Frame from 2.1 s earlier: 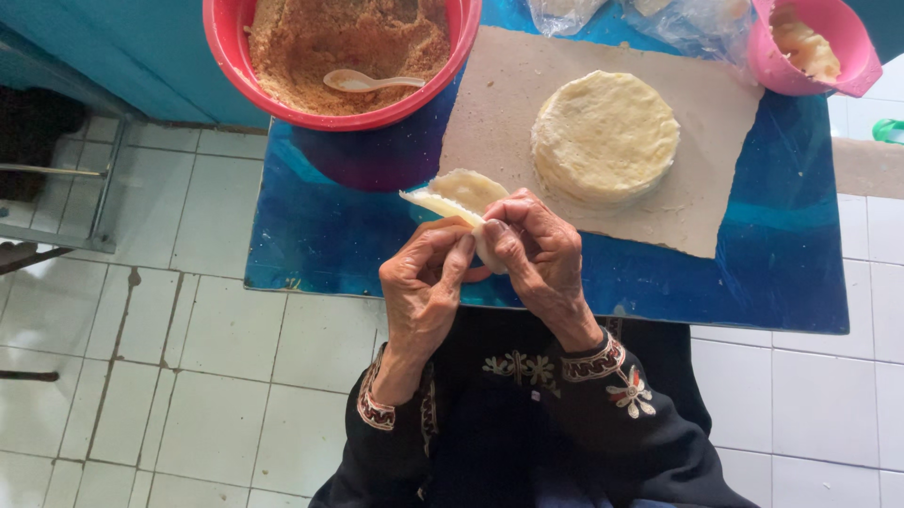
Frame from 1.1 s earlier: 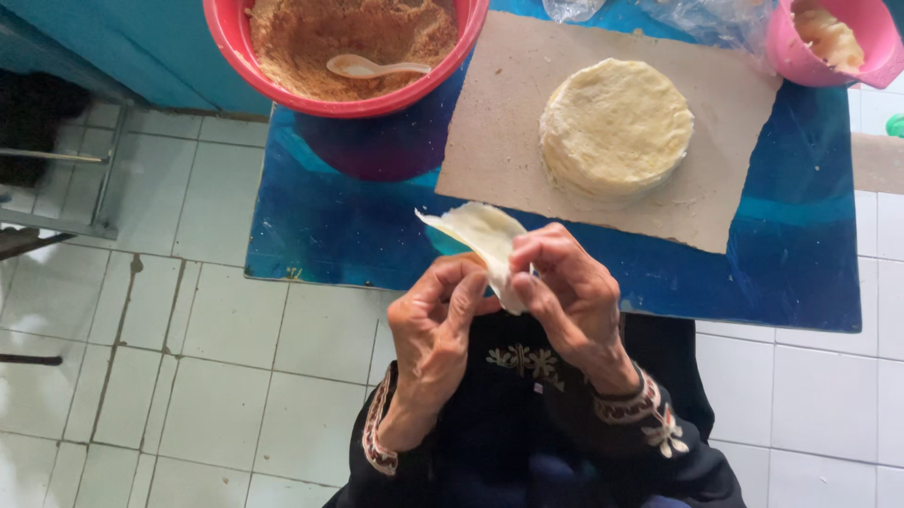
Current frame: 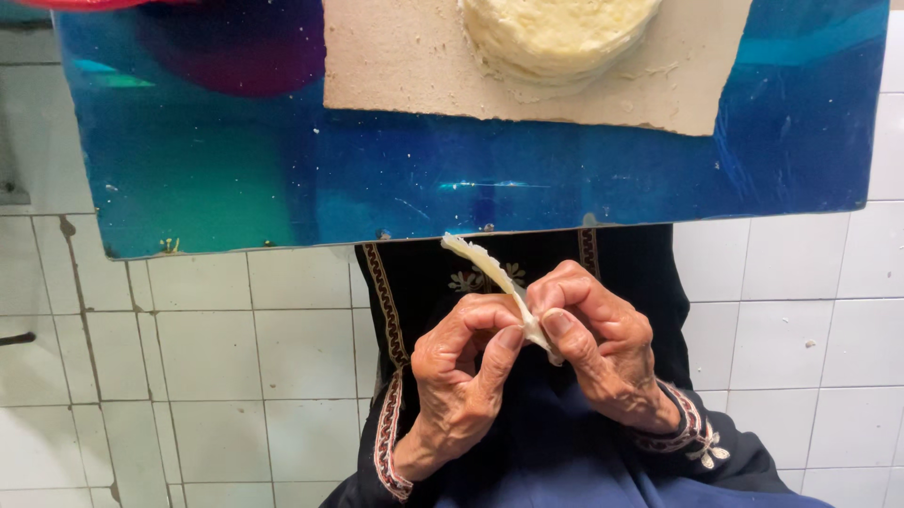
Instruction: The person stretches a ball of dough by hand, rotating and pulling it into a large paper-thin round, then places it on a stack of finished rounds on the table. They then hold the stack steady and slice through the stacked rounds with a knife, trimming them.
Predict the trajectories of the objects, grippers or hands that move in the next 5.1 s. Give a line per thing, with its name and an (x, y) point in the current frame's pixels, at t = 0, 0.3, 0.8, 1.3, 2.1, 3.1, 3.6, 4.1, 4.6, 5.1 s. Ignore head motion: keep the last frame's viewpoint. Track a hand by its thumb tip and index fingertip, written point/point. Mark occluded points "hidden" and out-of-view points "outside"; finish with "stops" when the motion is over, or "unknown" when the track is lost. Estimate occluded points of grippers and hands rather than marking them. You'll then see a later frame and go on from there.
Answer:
left hand: (519, 330)/(518, 328) (524, 326)/(519, 317) (523, 329)/(509, 317) (504, 309)/(498, 306) (499, 301)/(495, 295) (507, 305)/(496, 300) (506, 300)/(500, 287) (506, 302)/(498, 296) (514, 304)/(507, 293) (510, 305)/(498, 294)
right hand: (552, 314)/(537, 319) (537, 324)/(534, 308) (528, 320)/(528, 311) (536, 296)/(526, 294) (515, 307)/(524, 287) (516, 307)/(517, 292) (523, 304)/(525, 293) (521, 299)/(522, 287) (524, 307)/(527, 297) (519, 300)/(523, 286)

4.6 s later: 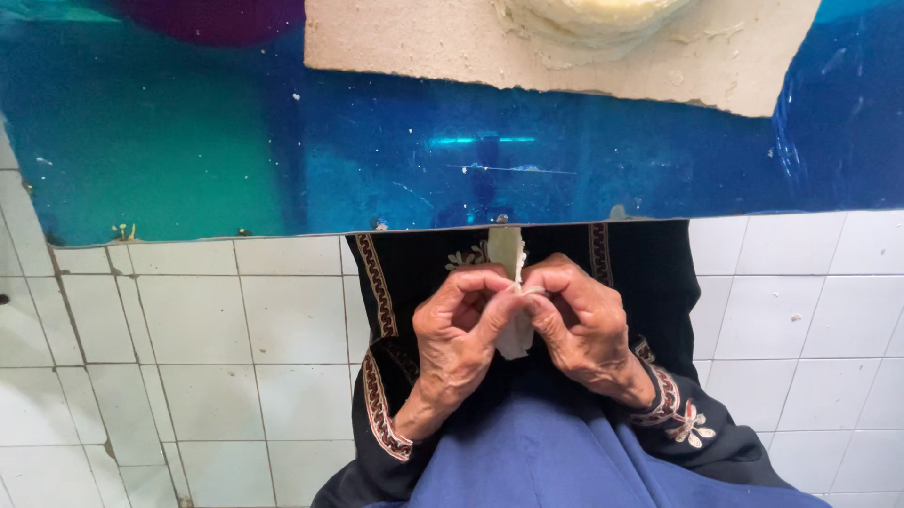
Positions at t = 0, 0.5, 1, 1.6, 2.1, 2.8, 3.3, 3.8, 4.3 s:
thin whitish dough round: (510, 282) (512, 284) (505, 279) (505, 278) (480, 278) (500, 278) (474, 281) (482, 280) (451, 283)
thin yellowish dough round: (513, 285) (515, 285) (514, 279) (521, 274) (498, 277) (516, 277) (504, 278) (516, 284) (495, 289)
left hand: (513, 297)/(506, 284) (509, 297)/(496, 285) (510, 296)/(498, 288) (525, 329)/(489, 288) (490, 307)/(480, 290) (499, 310)/(493, 279) (501, 315)/(489, 284) (504, 310)/(484, 269) (485, 307)/(463, 275)
right hand: (524, 302)/(528, 290) (518, 293)/(524, 279) (514, 313)/(521, 277) (533, 297)/(532, 278) (517, 328)/(521, 267) (541, 295)/(554, 267) (518, 308)/(526, 260) (531, 301)/(538, 263) (503, 351)/(499, 286)

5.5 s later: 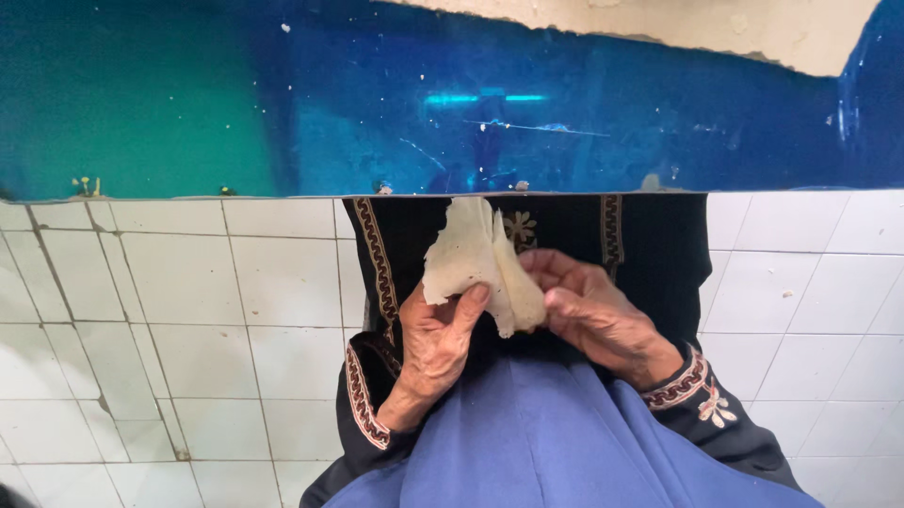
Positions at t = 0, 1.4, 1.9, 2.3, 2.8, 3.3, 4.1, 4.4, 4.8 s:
thin whitish dough round: (460, 258) (467, 277) (451, 289) (394, 282) outside outside outside stops
thin yellowish dough round: (518, 286) (547, 296) (575, 298) (765, 270) outside outside outside outside outside
left hand: (483, 292)/(480, 265) (465, 276)/(472, 265) (430, 286)/(439, 257) (367, 275)/(366, 234) outside outside outside outside outside
right hand: (548, 292)/(510, 258) (586, 267)/(569, 254) (644, 278)/(634, 263) (806, 272)/(801, 240) outside outside outside outside outside

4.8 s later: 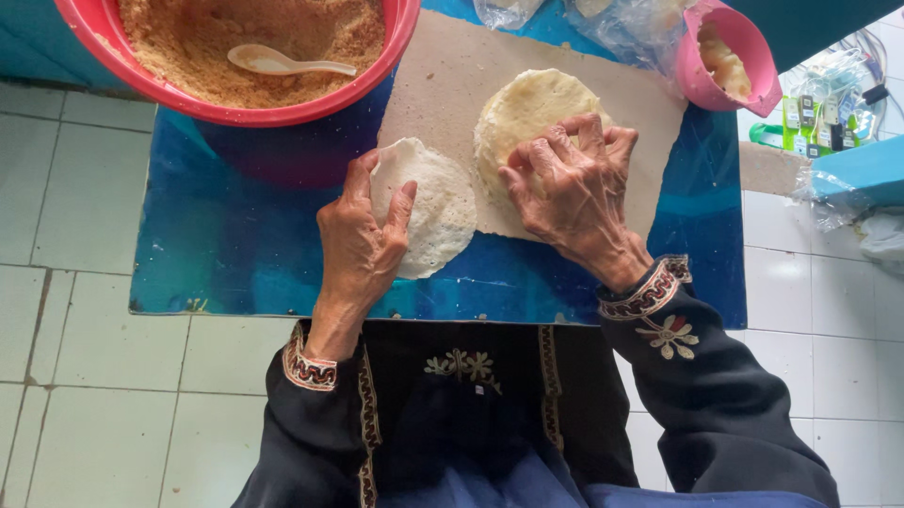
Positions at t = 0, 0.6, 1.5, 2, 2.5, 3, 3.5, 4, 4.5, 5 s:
thin whitish dough round: (424, 207) (418, 207) (396, 207) (411, 209) (423, 210) (423, 211) (446, 167) (564, 126) (567, 124) (564, 88)
left hand: (412, 183)/(390, 151) (404, 183)/(381, 152) (385, 184)/(361, 151) (397, 185)/(372, 154) (410, 183)/(385, 153) (408, 188)/(386, 157) (447, 170)/(423, 116) (522, 149)/(575, 110) (537, 158)/(567, 124) (542, 51)/(541, 61)
right hand: (507, 173)/(519, 165) (571, 116)/(582, 100) (585, 107)/(588, 104) (514, 189)/(534, 158) (512, 159)/(517, 157) (531, 145)/(539, 141) (626, 81)/(616, 87) (654, 66)/(629, 84) stops

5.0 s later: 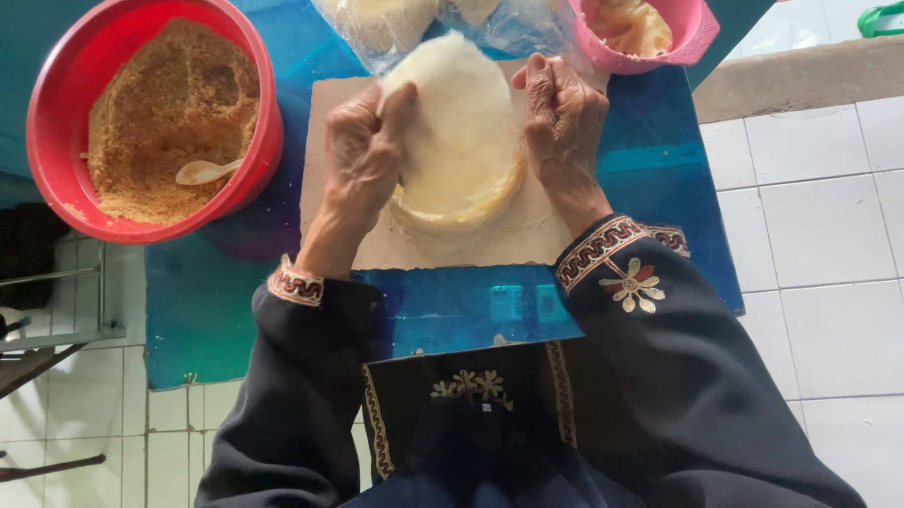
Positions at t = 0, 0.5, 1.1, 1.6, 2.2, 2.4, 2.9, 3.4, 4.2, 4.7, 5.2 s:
thin whitish dough round: (452, 113) (455, 155) (460, 149) (463, 139) (455, 116) (469, 133) (435, 196) (432, 234) (426, 233) (427, 236) (458, 233)
stack of dough rounds: (455, 172) (455, 172) (455, 172) (464, 153) (456, 130) (468, 142) (445, 205) (441, 246) (431, 248) (432, 255) (437, 260)
left hand: (408, 92)/(423, 95) (426, 127)/(408, 126) (450, 142)/(412, 105) (449, 139)/(420, 90) (455, 127)/(414, 69) (436, 124)/(360, 70) (392, 228)/(424, 187) (376, 250)/(411, 197) (359, 256)/(402, 190) (355, 263)/(403, 195) (352, 266)/(406, 199)
right hand: (537, 56)/(526, 81) (530, 59)/(523, 86) (472, 135)/(493, 103) (479, 126)/(495, 74) (478, 134)/(482, 111) (485, 115)/(482, 88) (435, 292)/(392, 260) (414, 306)/(413, 265) (414, 285)/(409, 268) (421, 272)/(421, 267) (480, 218)/(489, 210)

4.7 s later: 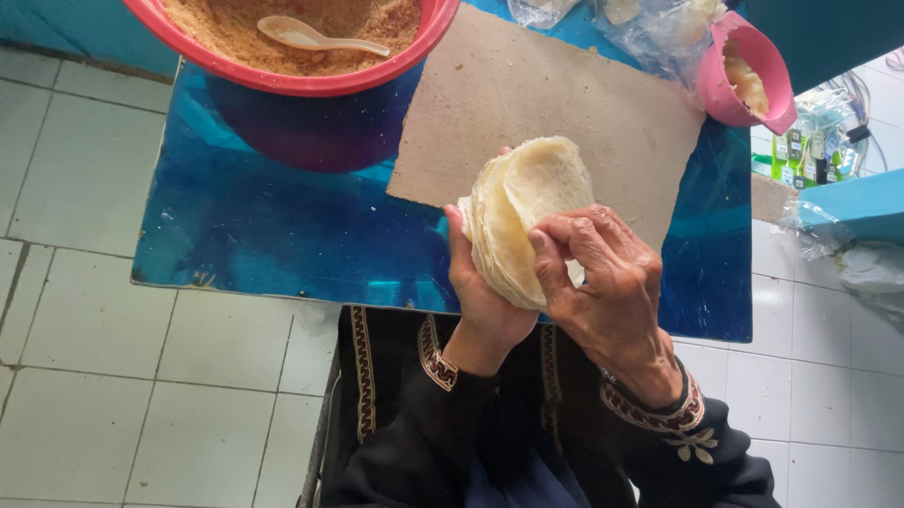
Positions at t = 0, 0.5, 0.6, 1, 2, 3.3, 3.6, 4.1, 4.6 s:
thin whitish dough round: (545, 202) (581, 209) (584, 212) (696, 175) hidden hidden hidden hidden hidden
stack of dough rounds: (525, 223) (529, 230) (526, 232) (530, 229) (529, 224) (568, 227) (557, 156) (584, 131) (565, 135)
left hand: (441, 207)/(507, 154) (437, 208)/(509, 159) (435, 208)/(508, 161) (431, 206)/(513, 158) (431, 211)/(518, 173) (563, 192)/(539, 135) (563, 106)/(551, 46) (564, 129)/(578, 30) (544, 114)/(563, 24)
right hand: (536, 235)/(544, 230) (620, 200)/(621, 196) (638, 204)/(623, 199) (775, 131)/(755, 136) (522, 319)/(526, 258) (639, 201)/(601, 189) (612, 151)/(603, 138) (600, 146)/(617, 65) (603, 129)/(629, 89)

